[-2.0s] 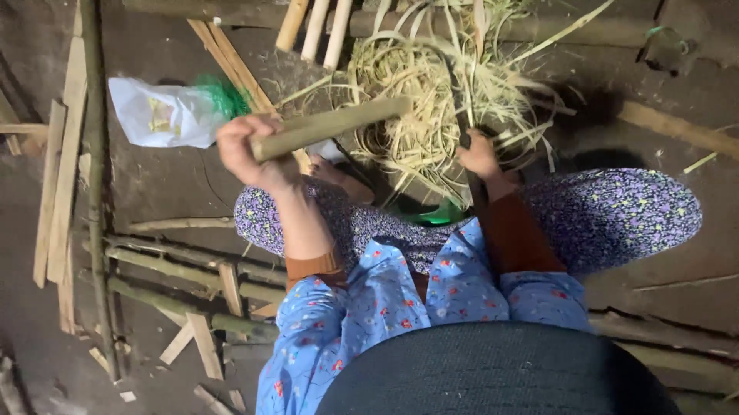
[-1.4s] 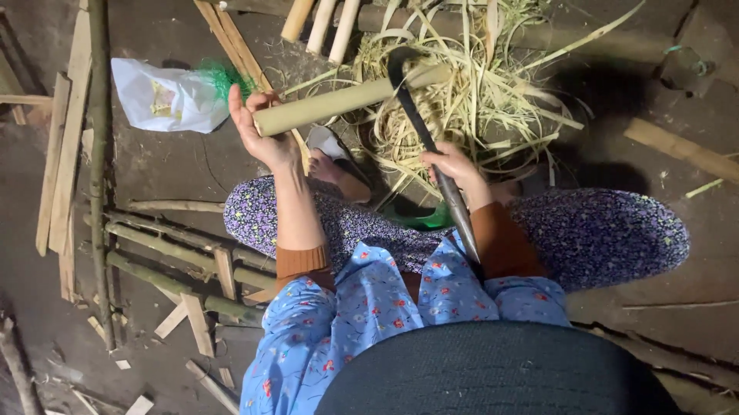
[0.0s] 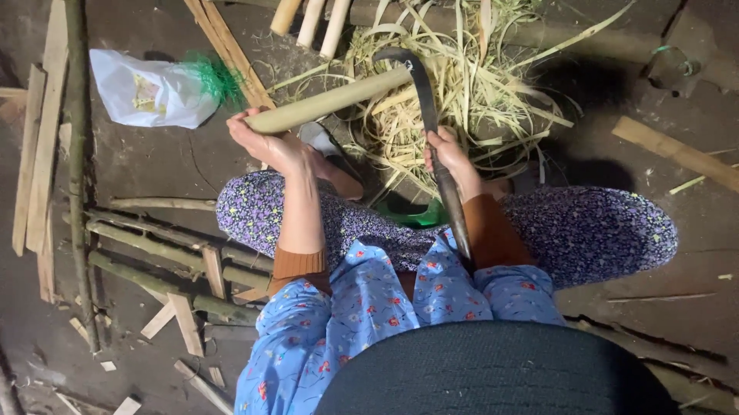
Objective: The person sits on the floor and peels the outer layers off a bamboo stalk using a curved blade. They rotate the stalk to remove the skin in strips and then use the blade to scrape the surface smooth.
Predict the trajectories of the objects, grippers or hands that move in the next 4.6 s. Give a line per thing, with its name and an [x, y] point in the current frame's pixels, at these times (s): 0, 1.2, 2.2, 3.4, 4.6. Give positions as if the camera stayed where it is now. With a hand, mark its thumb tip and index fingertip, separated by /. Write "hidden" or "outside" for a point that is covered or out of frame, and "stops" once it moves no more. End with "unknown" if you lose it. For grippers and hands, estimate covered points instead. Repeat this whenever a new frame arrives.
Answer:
pale green bamboo stalk: [330, 100] [333, 99] [343, 99] [348, 90] [348, 101]
curved blade with long dark handle: [436, 150] [392, 156] [417, 148] [473, 140] [450, 142]
left hand: [229, 125]/[241, 119] [227, 127]/[232, 118] [253, 121]/[225, 106] [247, 111]/[257, 110] [240, 140]/[250, 135]
right hand: [430, 130]/[425, 133] [388, 150]/[381, 147] [433, 147]/[410, 127] [468, 114]/[468, 106] [444, 116]/[452, 99]

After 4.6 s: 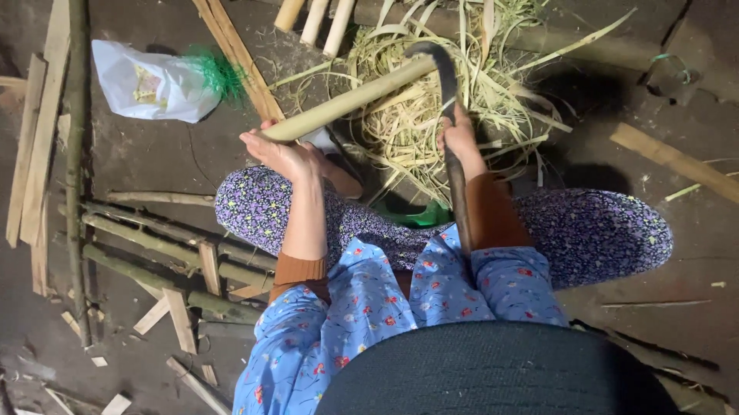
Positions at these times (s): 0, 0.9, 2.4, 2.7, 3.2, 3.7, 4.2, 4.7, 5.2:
pale green bamboo stalk: [350, 101] [351, 102] [363, 101] [352, 104] [353, 103] [357, 93] [365, 104] [366, 102] [360, 98]
curved blade with long dark handle: [451, 144] [391, 160] [445, 145] [445, 145] [445, 145] [464, 149] [459, 151] [467, 155] [424, 148]
left hand: [240, 138]/[250, 133] [249, 134]/[257, 129] [299, 129]/[300, 117] [296, 128]/[297, 117] [286, 123]/[283, 115] [264, 117]/[268, 110] [276, 126]/[293, 132] [274, 126]/[288, 128] [271, 125]/[286, 125]
right hand: [445, 118]/[453, 101] [390, 144]/[393, 118] [383, 100]/[381, 87] [393, 103]/[394, 103] [505, 82]/[526, 77] [456, 128]/[456, 127] [450, 131]/[451, 131] [458, 133]/[457, 135] [420, 137]/[419, 139]

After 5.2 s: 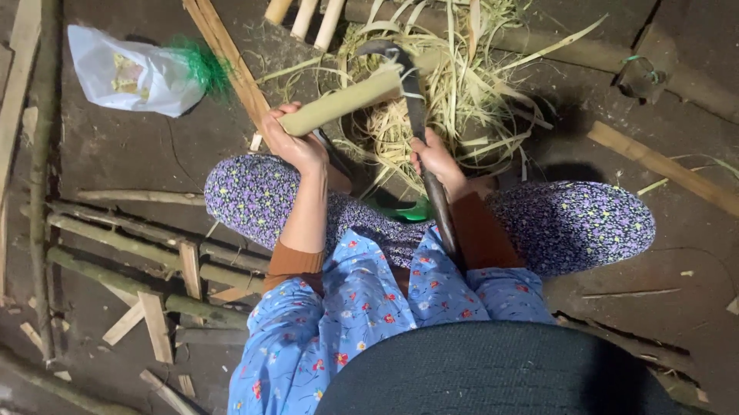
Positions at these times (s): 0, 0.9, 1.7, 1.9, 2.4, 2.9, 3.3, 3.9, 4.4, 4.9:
pale green bamboo stalk: [359, 95] [357, 98] [374, 104] [384, 105] [384, 105] [384, 103] [380, 101] [377, 97] [371, 97] [370, 94]
curved blade with long dark handle: [421, 146] [400, 147] [457, 148] [467, 148] [467, 148] [467, 148] [467, 148] [449, 149] [430, 151] [396, 154]
left hand: [269, 118]/[284, 118] [270, 116]/[284, 119] [297, 118]/[318, 129] [309, 123]/[327, 132] [311, 121]/[328, 131] [309, 121]/[325, 130] [300, 117]/[315, 126] [294, 114]/[310, 114] [283, 114]/[288, 88] [284, 114]/[274, 87]
right hand: [416, 137]/[414, 139] [396, 152]/[394, 150] [407, 115]/[431, 83] [381, 112]/[397, 84] [444, 83]/[446, 75] [457, 99]/[456, 94] [557, 109]/[554, 108] [442, 132]/[439, 132] [422, 138]/[421, 137] [394, 142]/[394, 136]

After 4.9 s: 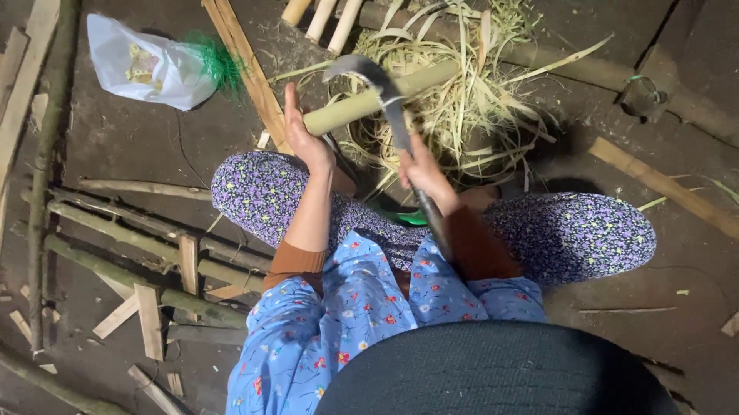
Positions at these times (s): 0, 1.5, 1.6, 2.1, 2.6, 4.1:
pale green bamboo stalk: [381, 97] [401, 108] stops
curved blade with long dark handle: [408, 153] [484, 120] stops
left hand: [296, 112]/[288, 85] [332, 116]/[346, 125] [328, 114]/[344, 124] stops
right hand: [401, 145]/[401, 139] [416, 109]/[420, 111] [431, 111]/[430, 117] [438, 99]/[444, 83] [450, 95]/[443, 90] [411, 108]/[410, 110]

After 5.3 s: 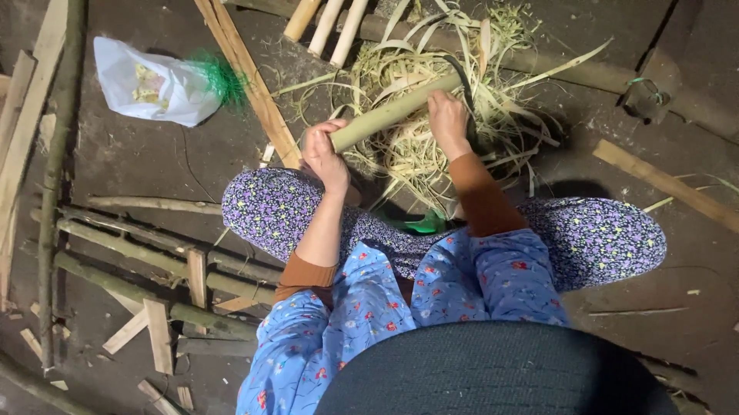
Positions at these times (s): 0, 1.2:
curved blade with long dark handle: [472, 133] [475, 161]
left hand: [318, 128]/[338, 129] [328, 120]/[291, 106]
right hand: [428, 99]/[429, 95] [465, 139]/[463, 142]

